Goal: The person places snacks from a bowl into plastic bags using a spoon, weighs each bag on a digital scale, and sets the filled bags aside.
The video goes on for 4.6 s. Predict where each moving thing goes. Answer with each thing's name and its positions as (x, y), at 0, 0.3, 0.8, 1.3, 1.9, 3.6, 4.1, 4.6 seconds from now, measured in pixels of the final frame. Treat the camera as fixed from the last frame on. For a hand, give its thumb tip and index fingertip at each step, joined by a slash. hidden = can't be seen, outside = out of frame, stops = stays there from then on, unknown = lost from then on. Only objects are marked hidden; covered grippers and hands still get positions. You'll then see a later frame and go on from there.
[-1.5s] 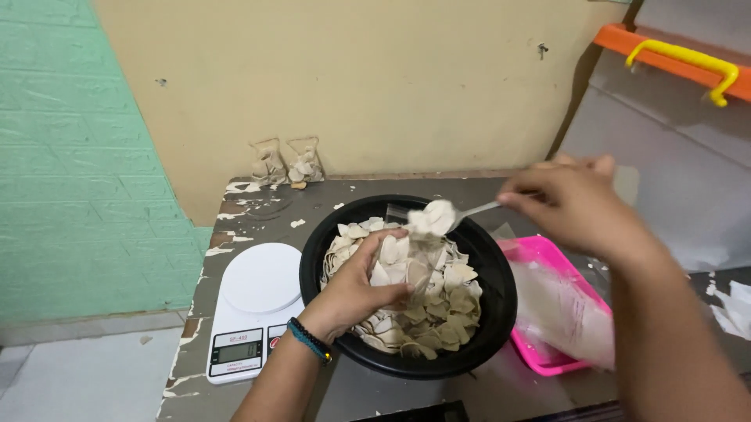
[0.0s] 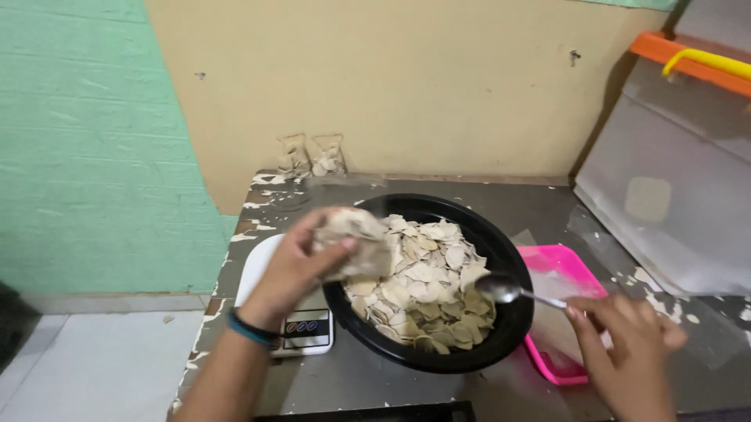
metal spoon: (528, 294) (499, 308) (478, 318) (480, 316) (480, 315) hidden hidden (491, 243)
clear plastic snack bag: (354, 238) (256, 233) (282, 253) (280, 257) (280, 257) (353, 158) (360, 154) (365, 160)
left hand: (353, 246)/(355, 217) (260, 237)/(260, 226) (284, 246)/(265, 239) (251, 257)/(226, 247) (220, 282)/(217, 289) (339, 153)/(335, 155) (352, 147)/(346, 143) (348, 148)/(338, 133)
right hand: (574, 317)/(566, 306) (544, 329)/(539, 319) (526, 338)/(520, 326) stops

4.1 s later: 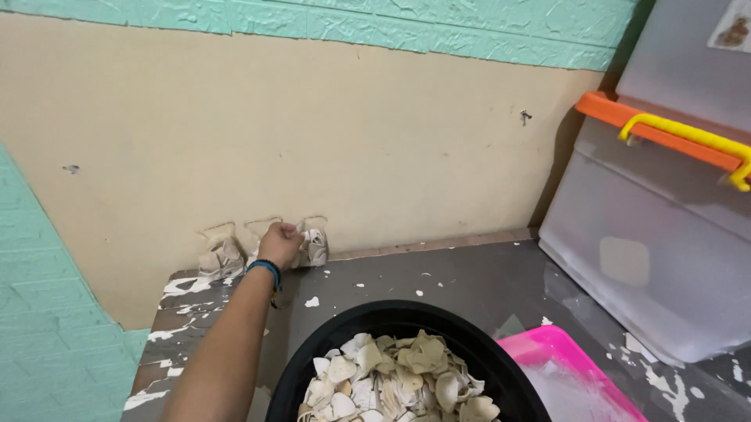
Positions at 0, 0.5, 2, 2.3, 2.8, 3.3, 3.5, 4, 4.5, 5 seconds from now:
clear plastic snack bag: (311, 244) (322, 258) stops
left hand: (300, 238)/(292, 232) (294, 256)/(280, 234) outside outside outside outside outside outside outside outside

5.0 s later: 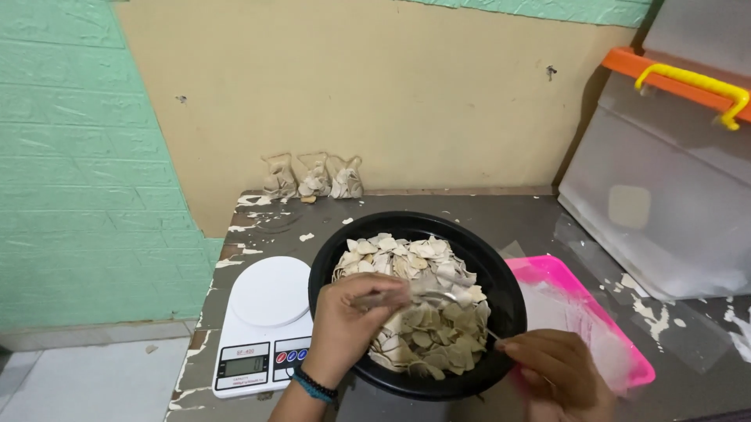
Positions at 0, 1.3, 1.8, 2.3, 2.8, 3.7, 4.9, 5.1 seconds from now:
metal spoon: (472, 319) (440, 315) (443, 318) (437, 327) (445, 311) (468, 292) (448, 312) (465, 304)
clear plastic snack bag: (405, 295) (409, 294) (407, 289) (415, 291) (415, 286) (348, 271) (356, 271) (357, 273)
left hand: (406, 300)/(408, 287) (389, 258)/(392, 266) (375, 253)/(393, 257) (388, 254)/(397, 264) (388, 257)/(394, 265) (315, 255)/(336, 257) (333, 258)/(331, 264) (336, 255)/(336, 264)
right hand: (514, 360)/(511, 349) (464, 345)/(449, 328) (465, 347)/(446, 340) (461, 351)/(442, 342) (473, 344)/(455, 334) (496, 283)/(480, 295) (466, 306)/(460, 312) (487, 298)/(480, 302)

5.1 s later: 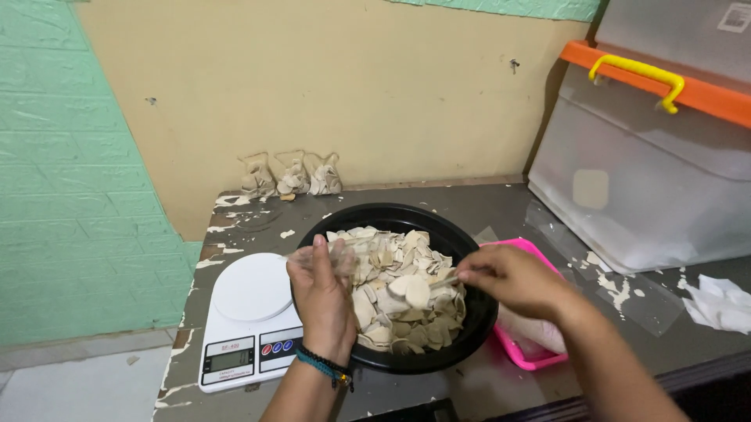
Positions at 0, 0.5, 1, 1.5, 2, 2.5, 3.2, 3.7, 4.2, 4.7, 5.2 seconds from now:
metal spoon: (441, 282) (415, 247) (378, 223) (457, 243) (435, 297) (428, 306) (416, 298) (436, 230) (406, 209) (394, 293) (416, 289)
clear plastic snack bag: (338, 258) (343, 255) (360, 228) (343, 234) (348, 231) (346, 234) (347, 234) (353, 236) (351, 232) (332, 234) (334, 235)
left hand: (317, 241)/(317, 251) (330, 235)/(329, 246) (325, 230)/(352, 227) (304, 238)/(319, 239) (308, 240)/(320, 241) (306, 242)/(318, 243) (312, 242)/(315, 246) (319, 238)/(322, 245) (308, 238)/(336, 234) (289, 246)/(313, 245) (292, 246)/(308, 247)
right hand: (461, 273)/(455, 279) (435, 237)/(435, 247) (411, 219)/(398, 209) (477, 241)/(483, 241) (449, 300)/(447, 300) (442, 307)/(435, 308) (430, 293)/(427, 301) (457, 222)/(456, 232) (434, 219)/(429, 201) (405, 287)/(408, 287) (427, 286)/(422, 292)

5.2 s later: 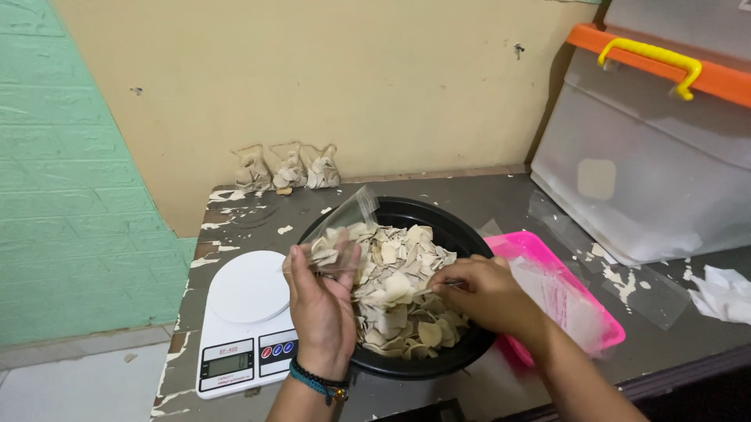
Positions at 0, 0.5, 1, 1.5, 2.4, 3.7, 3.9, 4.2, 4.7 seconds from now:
metal spoon: (424, 291) (470, 229) (424, 219) (437, 215) (445, 267) (425, 291) (431, 293) (441, 302) (440, 295)
clear plastic snack bag: (337, 237) (355, 235) (375, 227) (407, 241) (353, 229) stops
left hand: (292, 250)/(309, 249) (315, 243)/(327, 246) (365, 243)/(365, 239) (387, 251)/(391, 264) (332, 236)/(340, 235) (350, 245)/(338, 225) stops
right hand: (435, 288)/(430, 293) (483, 226)/(478, 230) (441, 208)/(444, 216) (450, 210)/(456, 208) (456, 266)/(461, 265) (435, 295)/(436, 299) (441, 293)/(438, 293) (449, 299)/(449, 304) (453, 292)/(447, 295)

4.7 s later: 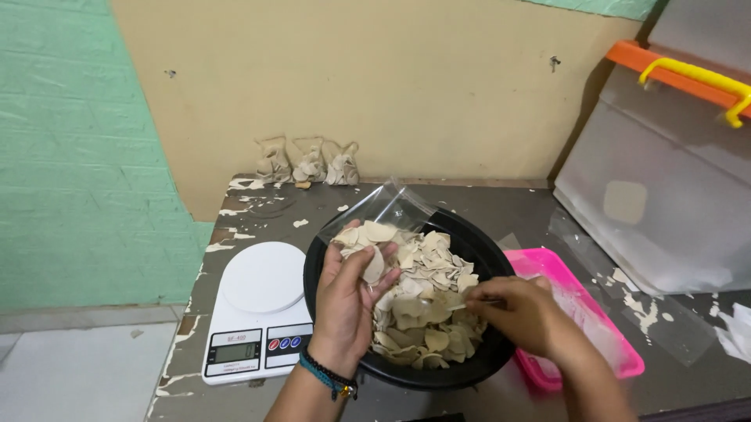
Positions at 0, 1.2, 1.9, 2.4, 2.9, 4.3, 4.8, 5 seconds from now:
metal spoon: (455, 307) (454, 208) (469, 216) (490, 218) (445, 272) (448, 344) (495, 292) (477, 302)
clear plastic snack bag: (372, 236) (400, 234) (383, 235) (357, 229) stops
left hand: (370, 249)/(357, 226) (387, 250)/(355, 245) (386, 252)/(378, 243) (357, 246)/(350, 222) (353, 243)/(351, 242) (356, 245)/(355, 245) (356, 245)/(356, 246) (357, 246)/(359, 251)
right hand: (468, 305)/(462, 308) (473, 207)/(478, 208) (501, 222)/(503, 217) (520, 227)/(517, 222) (457, 274)/(460, 271) (485, 342)/(469, 331) (519, 297)/(519, 295) (493, 297)/(495, 298)

